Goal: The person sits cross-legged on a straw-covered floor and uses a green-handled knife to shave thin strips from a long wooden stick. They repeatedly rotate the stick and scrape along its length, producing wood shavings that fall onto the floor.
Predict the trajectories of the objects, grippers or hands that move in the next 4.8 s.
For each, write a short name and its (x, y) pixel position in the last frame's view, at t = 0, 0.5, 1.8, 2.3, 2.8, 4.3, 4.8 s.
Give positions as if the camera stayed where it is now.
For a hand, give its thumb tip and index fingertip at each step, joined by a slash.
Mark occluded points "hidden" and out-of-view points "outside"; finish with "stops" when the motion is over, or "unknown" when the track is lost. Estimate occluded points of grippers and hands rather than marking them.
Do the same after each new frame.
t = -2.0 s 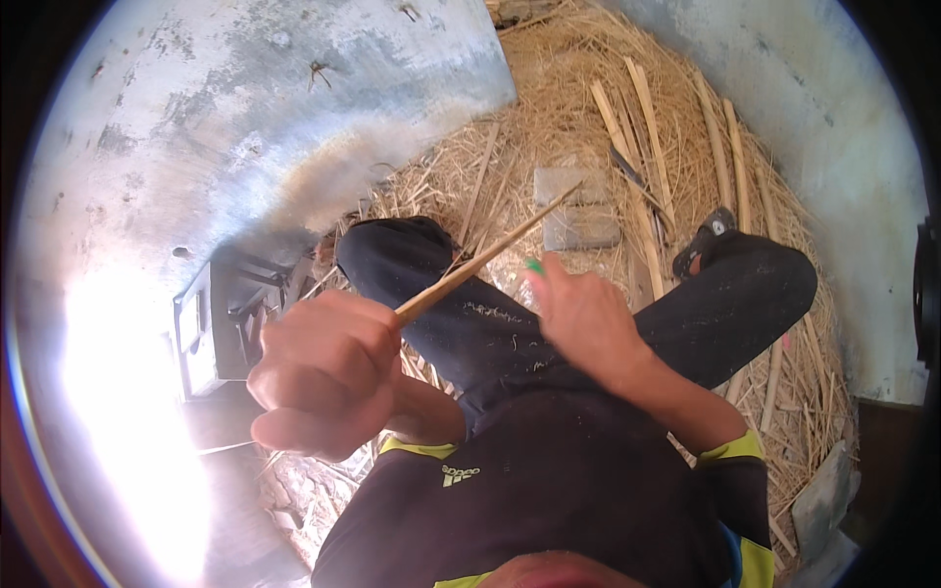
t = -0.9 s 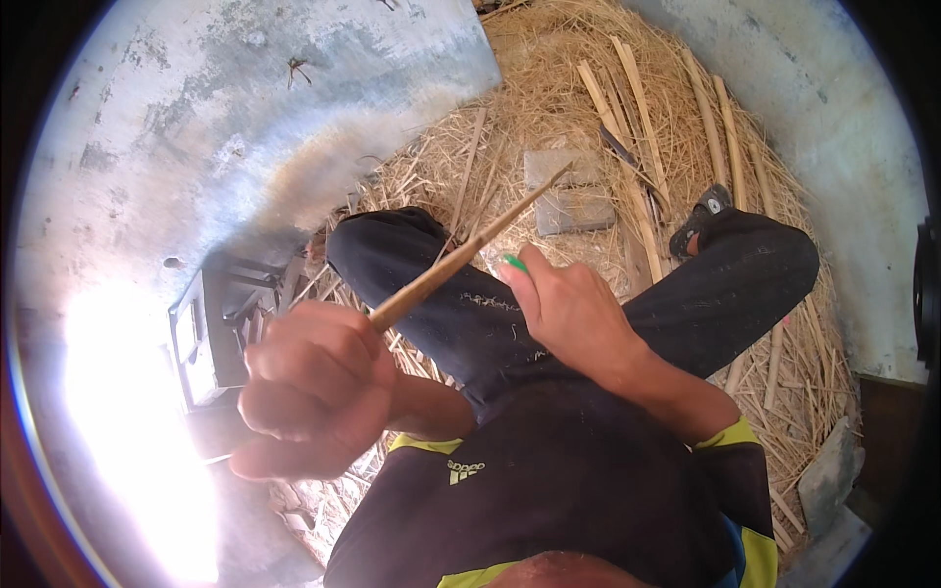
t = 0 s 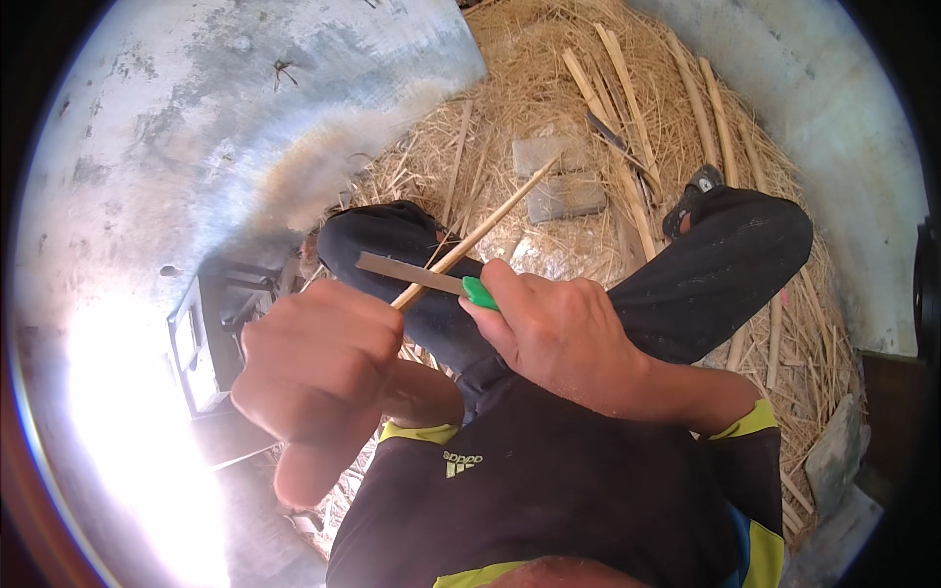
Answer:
long wooden stick: (462, 248) (488, 228) (462, 201) (456, 214) (430, 190) (490, 262) (470, 264)
green-handled knife: (468, 288) (480, 281) (545, 227) (461, 265) (497, 211) (481, 295) (553, 228)
left hand: (280, 508)/(338, 411) (321, 527)/(348, 415) (172, 358)/(277, 343) (181, 396)/(274, 379) (145, 299)/(230, 327) (359, 551)/(357, 465) (300, 501)/(335, 411)
right hand: (479, 303)/(511, 288) (480, 307)/(515, 297) (554, 231)/(564, 237) (478, 269)/(499, 286) (503, 203)/(521, 225) (506, 307)/(527, 303) (559, 244)/(571, 236)

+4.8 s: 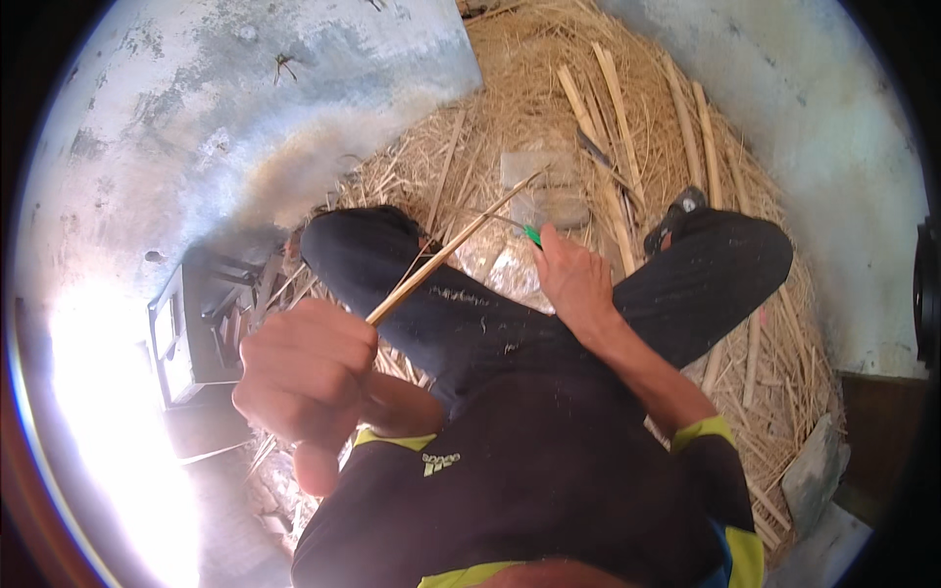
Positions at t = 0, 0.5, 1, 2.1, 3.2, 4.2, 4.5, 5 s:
long wooden stick: (441, 256) (416, 211) (397, 177) (411, 184) (426, 204) (422, 196) (427, 197) (417, 205)
green-handled knife: (529, 232) (544, 198) (525, 203) (468, 186) (516, 199) (548, 188) (479, 209) (467, 201)
left hand: (266, 480)/(306, 395) (152, 365)/(239, 341) (124, 282)/(211, 276) (140, 306)/(214, 318) (142, 366)/(232, 350) (153, 327)/(221, 339) (160, 326)/(233, 338) (157, 336)/(232, 346)
right hand: (535, 248)/(548, 241) (547, 213)/(557, 206) (524, 229)/(537, 224) (476, 189)/(480, 207) (512, 198)/(522, 212) (548, 193)/(556, 198) (482, 205)/(496, 229) (474, 203)/(490, 212)

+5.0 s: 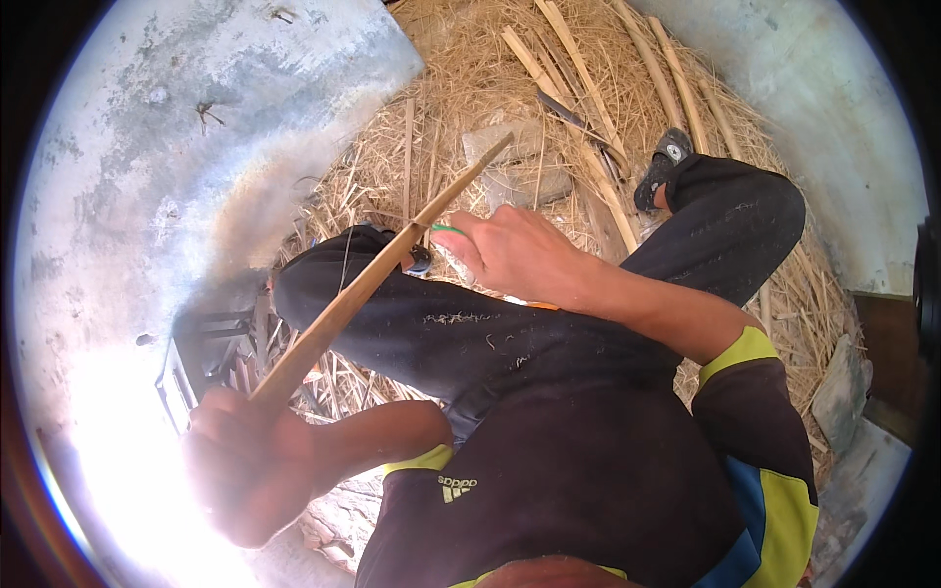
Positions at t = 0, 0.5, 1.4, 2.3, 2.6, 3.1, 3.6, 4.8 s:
long wooden stick: (379, 270) (390, 272) (391, 293) (374, 300) (382, 284) (380, 273) stops
green-handled knife: (438, 228) (469, 214) (423, 277) (453, 226) (470, 193) (615, 174) (492, 170) (485, 176)
left hand: (174, 513)/(243, 492) (190, 539)/(255, 503) (218, 564)/(270, 514) (182, 549)/(257, 502) (185, 537)/(253, 496) (174, 521)/(244, 488) (175, 504)/(240, 485) (186, 516)/(242, 475)
right hand: (447, 231)/(467, 230) (479, 215)/(500, 217) (442, 281)/(463, 275) (469, 230)/(490, 226) (484, 200)/(505, 200) (598, 184)/(603, 183) (487, 177)/(507, 181) (492, 177)/(502, 179)

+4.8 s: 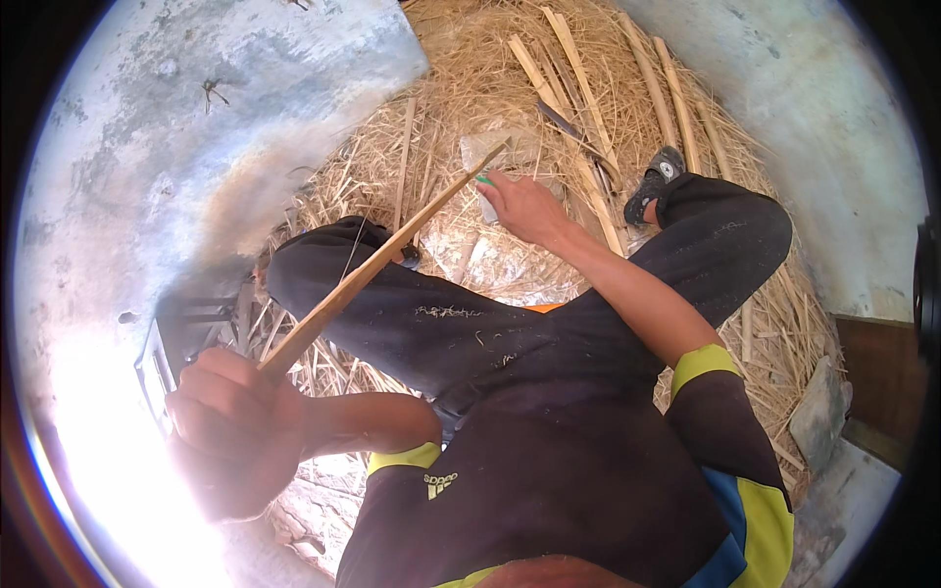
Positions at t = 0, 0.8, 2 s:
long wooden stick: (379, 259) (389, 263) (386, 288)
green-handled knife: (481, 179) (531, 151) (434, 287)
left hand: (167, 499)/(227, 459) (199, 477)/(240, 459) (227, 537)/(271, 501)
right hand: (488, 180)/(497, 183) (537, 169)/(538, 164) (443, 314)/(463, 295)

